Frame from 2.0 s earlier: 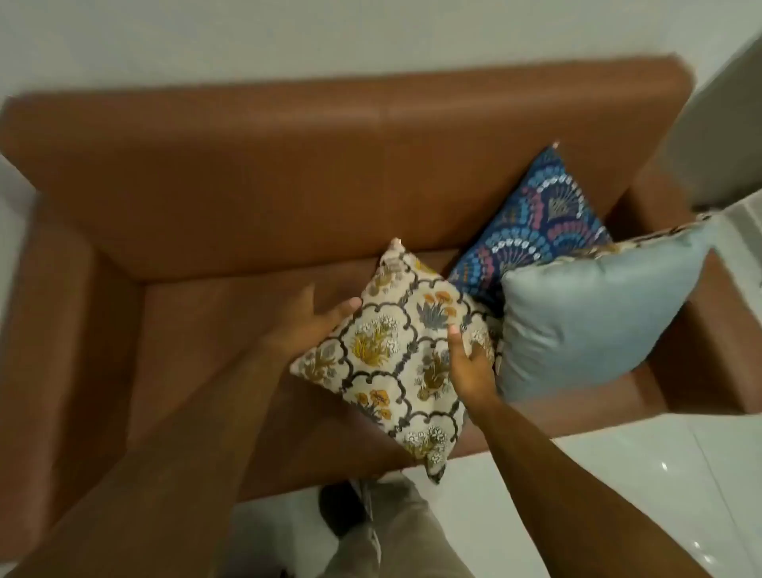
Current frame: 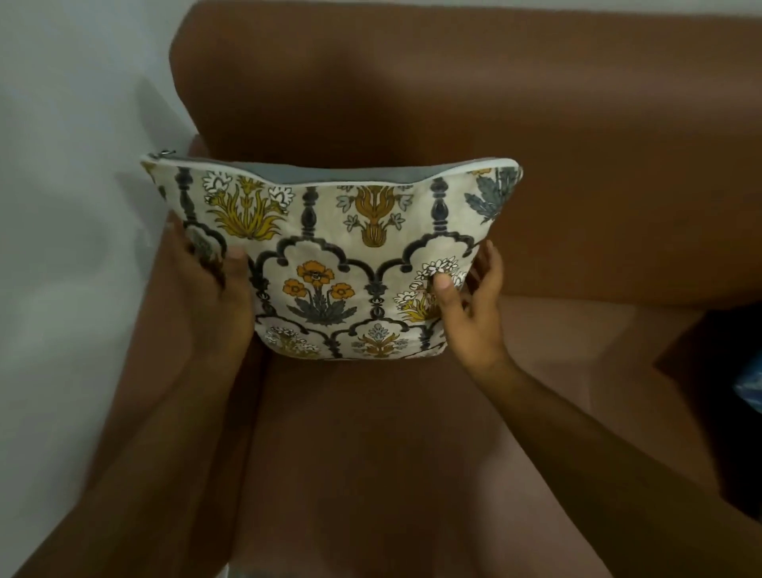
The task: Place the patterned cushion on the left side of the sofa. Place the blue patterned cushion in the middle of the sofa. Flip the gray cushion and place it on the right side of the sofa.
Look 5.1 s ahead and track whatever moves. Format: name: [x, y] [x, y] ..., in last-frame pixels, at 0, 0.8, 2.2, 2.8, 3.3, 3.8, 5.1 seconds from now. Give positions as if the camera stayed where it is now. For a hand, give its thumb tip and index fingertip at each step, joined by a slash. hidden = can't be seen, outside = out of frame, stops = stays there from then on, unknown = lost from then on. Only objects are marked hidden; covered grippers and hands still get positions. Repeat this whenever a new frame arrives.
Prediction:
cream floral cushion with gray back: [339, 262] [531, 292] stops
blue fan-patterned cushion: [751, 384] [751, 384] [643, 258] [588, 287] [558, 290] stops
left hand: [240, 237]/[208, 210] outside/[747, 315] [719, 275]/[592, 241] [617, 287]/[528, 261] [718, 451]/[656, 399] outside outside
right hand: [427, 272]/[475, 244] outside outside outside outside outside outside

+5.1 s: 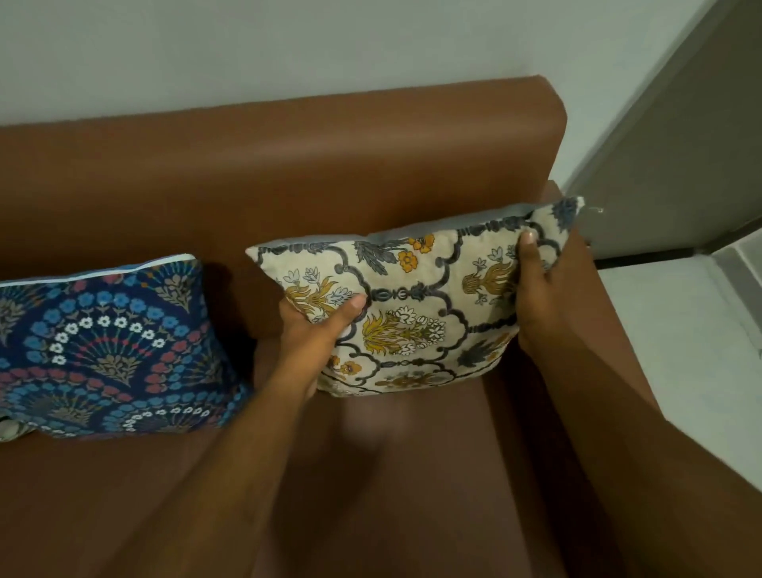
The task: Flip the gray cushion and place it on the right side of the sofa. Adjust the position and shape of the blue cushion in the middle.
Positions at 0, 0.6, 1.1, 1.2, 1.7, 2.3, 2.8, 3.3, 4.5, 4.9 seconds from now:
blue fan-patterned cushion: [107, 352] [107, 352] [107, 352] [107, 352] [107, 352] [107, 352] [107, 352] [107, 352] [117, 313] [145, 314]
cushion with gray and floral sides: [417, 304] [416, 303] [488, 269] [490, 268] [485, 279] [442, 298] [456, 308] [498, 308] outside outside
left hand: [368, 298]/[311, 287] [401, 320]/[335, 233] [431, 302]/[368, 249] [439, 298]/[376, 244] [453, 294]/[391, 229] [266, 364]/[238, 277] [380, 299]/[366, 275] [446, 320]/[411, 259] outside [41, 363]/[18, 322]
right hand: [536, 234]/[564, 219] [508, 273]/[504, 273] [596, 216]/[594, 250] [600, 236]/[597, 255] [562, 270]/[590, 243] [394, 271]/[490, 205] [511, 258]/[555, 259] [547, 323]/[590, 296] [42, 334]/[118, 284] [53, 306]/[141, 282]

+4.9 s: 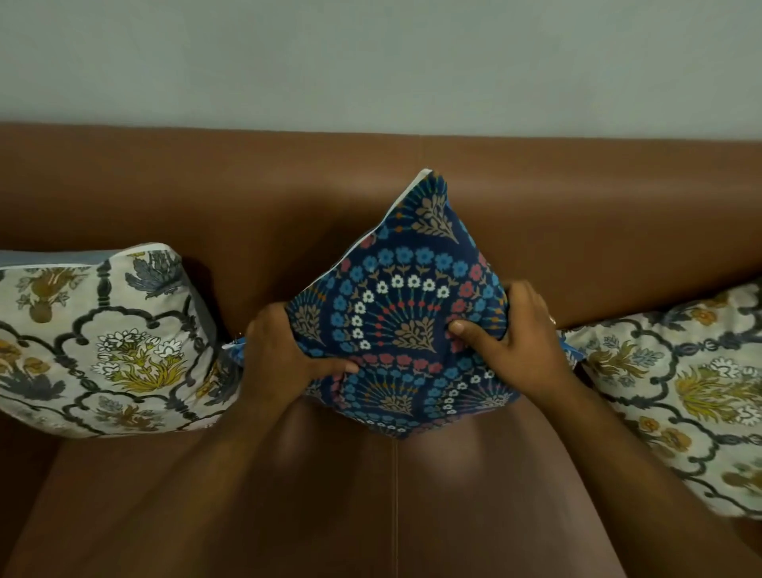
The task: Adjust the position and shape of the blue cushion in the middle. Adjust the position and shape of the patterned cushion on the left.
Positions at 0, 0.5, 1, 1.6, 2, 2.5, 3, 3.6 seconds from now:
cream floral cushion with gray back: [98, 346] [98, 346] [98, 346] [98, 346] [98, 346] [168, 336] [146, 303] [151, 326]
blue fan-patterned cushion: [399, 324] [428, 337] [422, 324] [421, 333] [436, 344] stops
left hand: [357, 365]/[304, 316] [403, 372]/[338, 332] [392, 335]/[322, 302] [391, 377]/[315, 315] [315, 394]/[239, 332] [46, 364]/[23, 280] outside outside
right hand: [457, 319]/[487, 301] [481, 304]/[505, 296] [510, 300]/[539, 257] [520, 324]/[552, 295] [382, 381]/[420, 326] [132, 398]/[180, 339] [36, 225]/[80, 255] [25, 286]/[110, 246]

